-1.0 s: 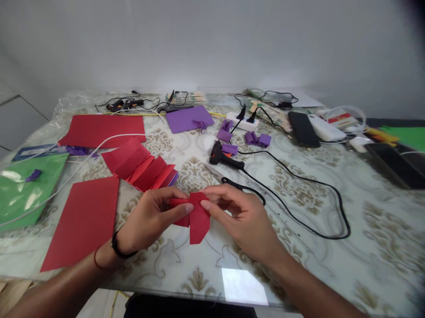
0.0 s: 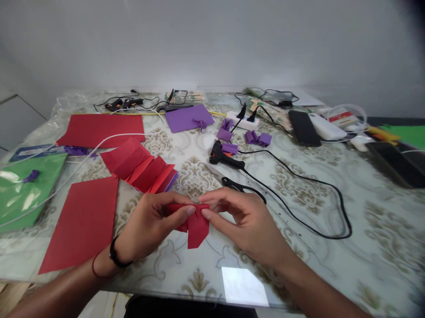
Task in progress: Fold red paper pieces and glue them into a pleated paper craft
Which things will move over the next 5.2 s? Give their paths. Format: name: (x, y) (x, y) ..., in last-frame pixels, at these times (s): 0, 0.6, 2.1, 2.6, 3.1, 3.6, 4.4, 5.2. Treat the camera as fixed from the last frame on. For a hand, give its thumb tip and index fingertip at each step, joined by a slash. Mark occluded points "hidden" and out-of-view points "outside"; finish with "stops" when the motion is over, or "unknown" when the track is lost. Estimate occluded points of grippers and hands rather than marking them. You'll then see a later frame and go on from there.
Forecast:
small folded red paper piece: (195, 223) (189, 218) (193, 202) (192, 212) (194, 222) (193, 212) stops
black hot glue gun: (223, 156) (223, 156) (223, 156) (223, 156) (223, 156) (223, 156) (223, 155) (240, 181)
left hand: (195, 209)/(197, 212) (190, 200)/(190, 205) (195, 213)/(196, 211) (197, 213)/(195, 200) (198, 216)/(190, 228) (194, 212)/(195, 196) (189, 229)/(199, 223) (188, 233)/(200, 220)
right hand: (202, 209)/(196, 203) (205, 211)/(189, 196) (201, 207)/(204, 190) (199, 209)/(211, 223) (195, 207)/(200, 220) (197, 210)/(208, 223) (229, 164)/(223, 154) (236, 196)/(241, 200)

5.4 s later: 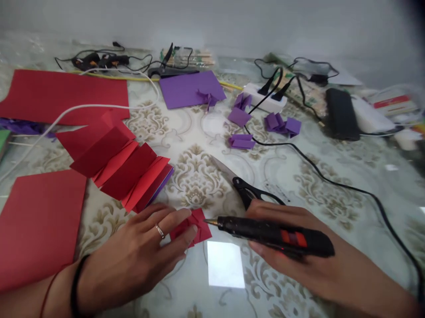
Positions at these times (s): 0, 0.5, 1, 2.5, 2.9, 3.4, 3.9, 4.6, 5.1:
black hot glue gun: (274, 235) (255, 237) (253, 236) (244, 246) (247, 245) (257, 243) (259, 238) (257, 234) (257, 234)
left hand: (179, 245)/(199, 233) (169, 240)/(199, 242) (173, 242)/(202, 244) (178, 243)/(196, 246) (175, 243)/(197, 244) (175, 241)/(200, 242) (172, 238)/(197, 244) (165, 237)/(195, 244) (169, 237)/(195, 244)
right hand: (247, 242)/(258, 250) (242, 243)/(245, 252) (238, 245)/(241, 248) (234, 247)/(238, 253) (238, 249)/(236, 247) (242, 243)/(247, 248) (242, 240)/(245, 241) (240, 233)/(252, 244) (242, 232)/(251, 242)

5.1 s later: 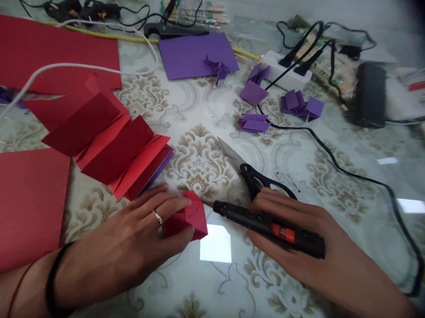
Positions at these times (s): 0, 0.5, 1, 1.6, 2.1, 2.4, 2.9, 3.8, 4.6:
black hot glue gun: (268, 227) (262, 198) (249, 193) (242, 190) (242, 190) (242, 190) (242, 190) (242, 190) (247, 195)
left hand: (166, 228)/(195, 235) (173, 232)/(194, 207) (180, 234)/(198, 213) (179, 234)/(195, 226) (177, 230)/(195, 222) (177, 230)/(196, 224) (176, 230)/(194, 225) (176, 232)/(195, 231) (171, 231)/(188, 236)
right hand: (247, 222)/(257, 234) (255, 202)/(255, 197) (249, 212)/(243, 187) (229, 227)/(197, 218) (229, 225)/(195, 217) (227, 221)/(199, 212) (233, 216)/(206, 205) (225, 210)/(222, 220) (244, 210)/(246, 185)

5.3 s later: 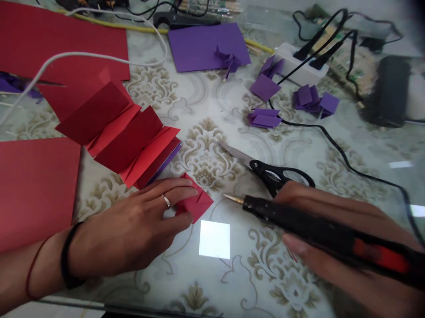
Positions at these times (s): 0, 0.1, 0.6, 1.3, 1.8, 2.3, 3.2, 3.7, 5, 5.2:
black hot glue gun: (325, 235) (308, 243) (255, 232) (250, 231) (251, 232) (260, 237) (262, 248) (263, 251) (274, 186) (266, 182)
left hand: (172, 219)/(191, 221) (172, 220)/(193, 221) (170, 217)/(193, 219) (169, 217)/(193, 221) (170, 217)/(194, 219) (169, 216)/(197, 218) (177, 219)/(195, 217) (175, 218)/(191, 218) (171, 215)/(188, 220) (172, 214)/(184, 227)
right hand: (276, 231)/(278, 234) (263, 239)/(267, 242) (238, 230)/(246, 239) (234, 228)/(240, 239) (236, 226)/(240, 239) (241, 230)/(243, 245) (242, 232)/(249, 252) (244, 236)/(260, 260) (267, 193)/(268, 188) (267, 189)/(266, 171)

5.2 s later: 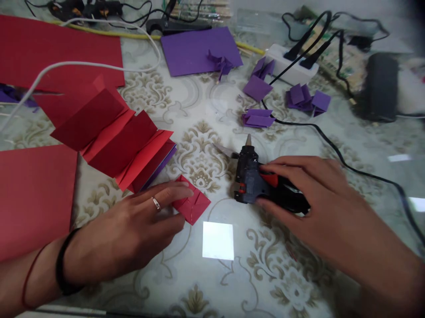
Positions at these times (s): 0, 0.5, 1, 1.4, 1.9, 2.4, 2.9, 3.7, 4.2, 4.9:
small folded red paper piece: (192, 201) (195, 197) (196, 196) (196, 196) (195, 196) (195, 197) (195, 197) (195, 197) (194, 196) (184, 220)
left hand: (168, 217)/(181, 230) (171, 219)/(196, 215) (179, 219)/(200, 213) (181, 218)/(197, 218) (179, 220)/(200, 213) (175, 222)/(198, 215) (174, 220)/(196, 216) (176, 222)/(199, 217) (175, 222)/(198, 217) (174, 224)/(173, 232)
right hand: (262, 189)/(261, 171) (223, 228)/(198, 220) (216, 229)/(196, 215) (215, 228)/(198, 215) (213, 228)/(198, 213) (217, 236)/(202, 227) (216, 236)/(205, 231) (221, 236)/(206, 231) (211, 236)/(203, 227) (208, 214)/(203, 205)

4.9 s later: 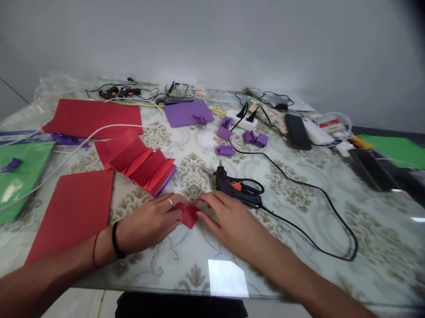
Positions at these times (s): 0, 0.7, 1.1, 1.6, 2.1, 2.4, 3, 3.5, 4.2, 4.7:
small folded red paper piece: (188, 214) (195, 195) (188, 209) (186, 213) (179, 199) (177, 198) (185, 226) (186, 226) (189, 217) (190, 220)
left hand: (182, 215)/(181, 222) (192, 215)/(188, 196) (191, 218)/(185, 229) (194, 218)/(186, 230) (189, 205)/(179, 218) (188, 203)/(178, 220) (190, 230)/(180, 235) (185, 222)/(170, 230) (183, 226)/(190, 225) (181, 231)/(193, 224)
right hand: (203, 209)/(199, 204) (199, 202)/(202, 208) (186, 218)/(193, 228) (183, 228)/(189, 238) (186, 218)/(190, 236) (187, 218)/(192, 234) (192, 218)/(194, 220) (191, 218)/(200, 234) (240, 197)/(231, 184) unknown

